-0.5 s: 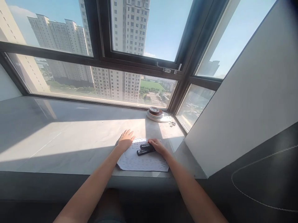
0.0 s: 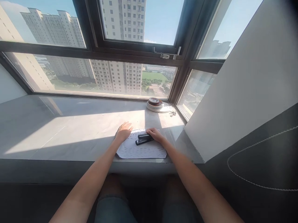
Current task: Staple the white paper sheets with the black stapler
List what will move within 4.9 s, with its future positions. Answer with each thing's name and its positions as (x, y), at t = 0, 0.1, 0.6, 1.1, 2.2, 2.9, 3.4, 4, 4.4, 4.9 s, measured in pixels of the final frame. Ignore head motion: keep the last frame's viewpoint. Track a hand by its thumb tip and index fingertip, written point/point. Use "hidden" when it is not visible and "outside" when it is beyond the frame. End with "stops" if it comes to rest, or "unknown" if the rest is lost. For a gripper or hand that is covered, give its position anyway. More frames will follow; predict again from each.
black stapler: (144, 139) (144, 139) (142, 135) (143, 134) (151, 124) (150, 129) (150, 129) (154, 120) (151, 120) (152, 129)
left hand: (132, 127)/(131, 123) (132, 126)/(131, 123) (131, 126)/(131, 123) (131, 127)/(131, 124) (144, 112)/(140, 118) (150, 119)/(145, 124) (142, 112)/(145, 118) (141, 112)/(146, 116) (145, 115)/(148, 117) (148, 116)/(148, 119)
right hand: (147, 130)/(150, 135) (147, 130)/(150, 134) (149, 137)/(148, 134) (150, 134)/(150, 132) (153, 124)/(154, 124) (153, 120)/(151, 126) (152, 120)/(150, 126) (154, 121)/(151, 117) (156, 121)/(150, 119) (151, 130)/(151, 128)

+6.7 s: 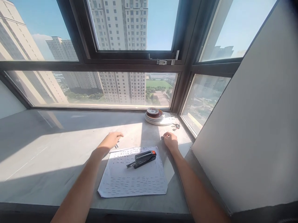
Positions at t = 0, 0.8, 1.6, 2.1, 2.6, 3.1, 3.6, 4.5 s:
small strip of staples: (116, 146) (115, 146) hidden hidden (127, 156) (122, 153) (122, 153) (126, 157)
left hand: (124, 138)/(125, 139) (113, 145)/(114, 146) (114, 144)/(116, 146) (114, 141)/(119, 141) (125, 153)/(129, 154) (123, 150)/(125, 154) (124, 151)/(125, 154) (129, 154)/(130, 153)
right hand: (166, 138)/(164, 138) (166, 137)/(163, 138) (156, 138)/(154, 139) (145, 162)/(142, 155) (145, 160)/(143, 154) stops

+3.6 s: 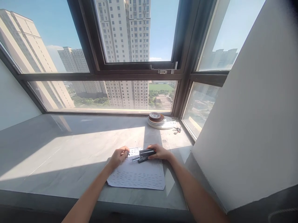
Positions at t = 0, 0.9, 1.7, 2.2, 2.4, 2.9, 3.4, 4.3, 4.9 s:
small strip of staples: (127, 154) (130, 158) (134, 157) (134, 157) (134, 157) (135, 157) (135, 157) hidden hidden
left hand: (128, 152)/(129, 155) (133, 155)/(134, 154) (136, 160)/(136, 158) (136, 160)/(135, 159) (136, 160)/(135, 160) (136, 160)/(136, 159) (136, 160)/(135, 161) (133, 160)/(135, 159) (134, 158)/(133, 156)

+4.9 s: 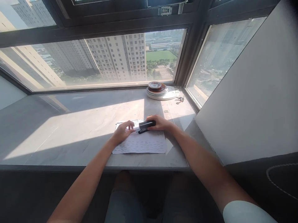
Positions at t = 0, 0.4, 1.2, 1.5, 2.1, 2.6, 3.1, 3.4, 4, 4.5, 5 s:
black stapler: (147, 126) (142, 130) (142, 128) (153, 128) (145, 131) stops
white paper sheets with writing: (140, 138) (140, 138) (140, 138) (140, 138) (164, 138) (138, 141) (108, 147) (109, 148) (140, 142) (143, 139) (143, 139)
left hand: (134, 130)/(133, 129) (134, 130)/(134, 130) (102, 134)/(100, 129) (101, 134)/(98, 128) (99, 134)/(97, 129) (96, 135)/(97, 129) (79, 139)/(78, 135) stops
right hand: (147, 129)/(146, 126) (143, 133)/(141, 130) (141, 132)/(142, 128) (152, 133)/(153, 128) (170, 115)/(167, 114) (147, 118)/(144, 115) (121, 122)/(116, 118) (124, 122)/(123, 114) (148, 118)/(146, 113) stops

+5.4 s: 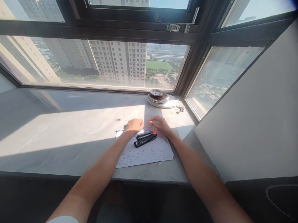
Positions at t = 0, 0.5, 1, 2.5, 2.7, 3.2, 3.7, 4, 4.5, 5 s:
black stapler: (145, 139) (147, 132) (153, 124) (152, 125) (155, 118) (151, 116) (151, 117) (154, 117) (146, 137) (146, 137)
left hand: (142, 123)/(140, 127) (142, 124)/(141, 127) (140, 117)/(141, 121) (137, 110)/(140, 115) (136, 109)/(141, 112) (139, 111)/(146, 115) (142, 114)/(145, 115) (142, 115)/(143, 115) (145, 116)/(146, 115) (149, 120)/(147, 118)
right hand: (150, 122)/(148, 124) (147, 135)/(146, 132) (151, 128)/(152, 125) (151, 129)/(150, 123) (153, 121)/(153, 116) (157, 119)/(148, 118) (156, 119)/(147, 117) (155, 118)/(152, 114) (147, 143)/(142, 135) (149, 124)/(150, 118)

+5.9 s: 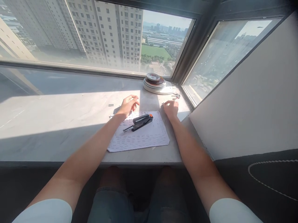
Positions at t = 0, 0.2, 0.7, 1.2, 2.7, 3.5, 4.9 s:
black stapler: (142, 122) (142, 122) (142, 122) (141, 121) (144, 112) (143, 112) (141, 118)
small strip of staples: (111, 105) (111, 105) hidden hidden (129, 114) (129, 114) hidden
left hand: (138, 96)/(138, 99) (131, 91)/(133, 96) (110, 108)/(114, 108) (112, 102)/(117, 99) (132, 115)/(133, 115) (127, 117)/(129, 117) (118, 106)/(117, 110)
right hand: (164, 102)/(164, 106) (165, 101)/(164, 102) (161, 99)/(160, 103) (139, 124)/(137, 118) (140, 114)/(141, 110) (140, 115)/(141, 110) (139, 122)/(140, 117)

